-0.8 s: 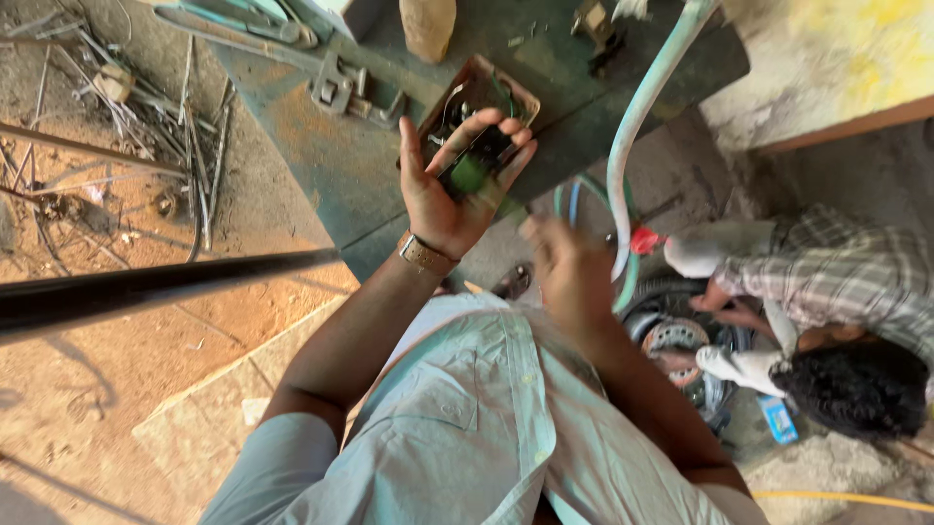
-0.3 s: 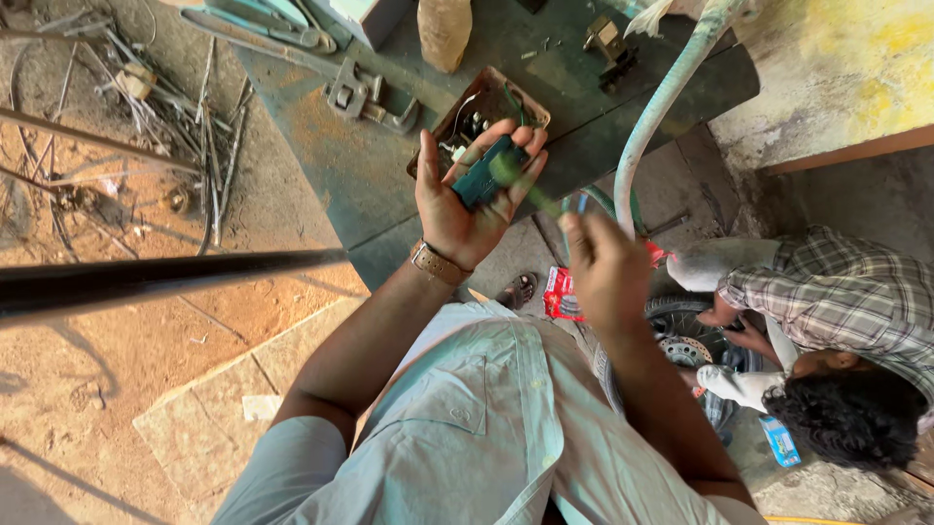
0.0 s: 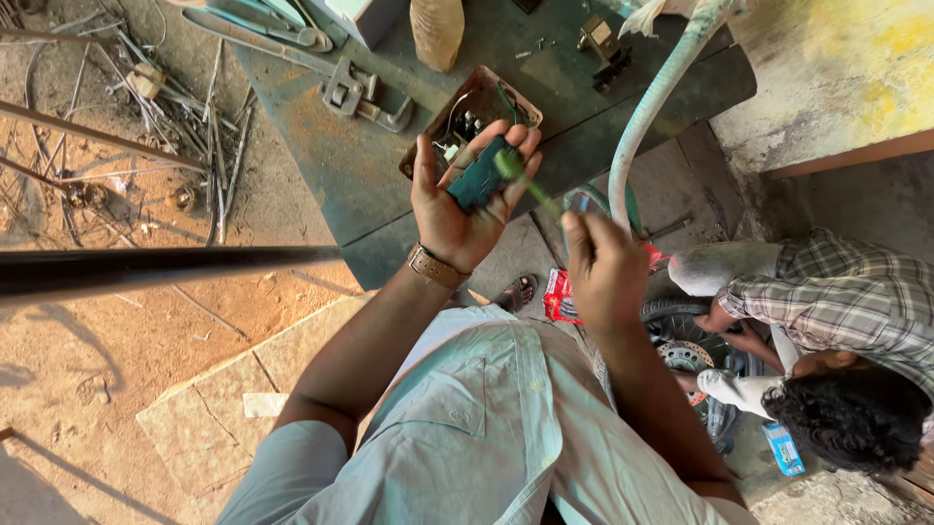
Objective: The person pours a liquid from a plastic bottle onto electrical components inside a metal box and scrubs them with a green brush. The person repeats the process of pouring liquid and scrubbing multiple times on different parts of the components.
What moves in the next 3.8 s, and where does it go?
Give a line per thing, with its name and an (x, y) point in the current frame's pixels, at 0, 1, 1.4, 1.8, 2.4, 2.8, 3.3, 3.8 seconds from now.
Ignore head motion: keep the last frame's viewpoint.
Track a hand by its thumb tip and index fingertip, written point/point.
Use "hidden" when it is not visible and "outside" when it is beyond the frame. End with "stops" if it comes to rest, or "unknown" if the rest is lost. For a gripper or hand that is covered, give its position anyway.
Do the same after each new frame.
green toothbrush: (543, 197) (565, 209) (601, 159) (583, 142) (563, 134) (518, 163) (535, 148) (524, 165)
black plastic contact block: (480, 176) (505, 168) (506, 162) (508, 155) (511, 146) (493, 131) stops
left hand: (414, 137)/(501, 123) (489, 154)/(525, 138) (591, 248)/(600, 153) (575, 240)/(578, 143) (460, 113)/(534, 111) (425, 102)/(509, 97) (424, 102)/(517, 105) (421, 102)/(511, 96)
right hand: (555, 226)/(563, 238) (573, 236)/(567, 245) (575, 202)/(575, 202) (571, 190)/(572, 194) (565, 170)/(553, 172) (548, 188)/(542, 173) (551, 190)/(543, 163) (547, 189)/(541, 164)

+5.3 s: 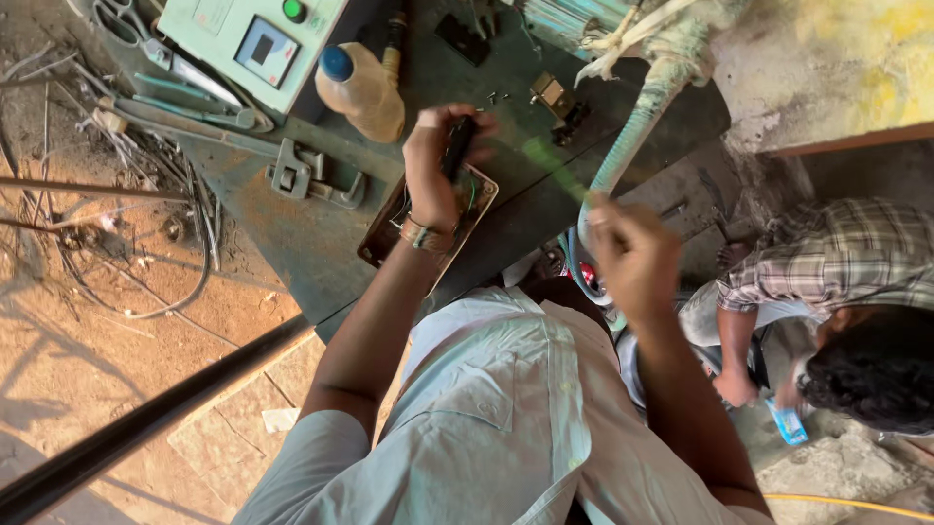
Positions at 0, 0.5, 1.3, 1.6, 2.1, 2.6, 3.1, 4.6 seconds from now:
green toothbrush: (566, 178) (623, 220) (662, 207) (620, 138) (594, 122) (526, 224) (467, 209) (502, 183)
black plastic contact block: (458, 146) (492, 106) (460, 101) (440, 99) stops
black plastic cover: (463, 39) (463, 39) (515, 84) (566, 212) (536, 200) (454, 219) (432, 209) (440, 200)
left hand: (440, 118)/(476, 116) (500, 106)/(470, 85) (532, 113)/(508, 42) (560, 255)/(592, 159) (505, 192)/(552, 139) (388, 183)/(462, 163) (373, 166)/(442, 152) (385, 169)/(457, 143)
right hand: (597, 222)/(593, 201) (638, 249)/(645, 230) (658, 244)/(656, 235) (607, 191)/(600, 187) (564, 178)/(566, 172) (561, 231)/(553, 218) (499, 226)/(505, 221) (524, 208)/(529, 205)

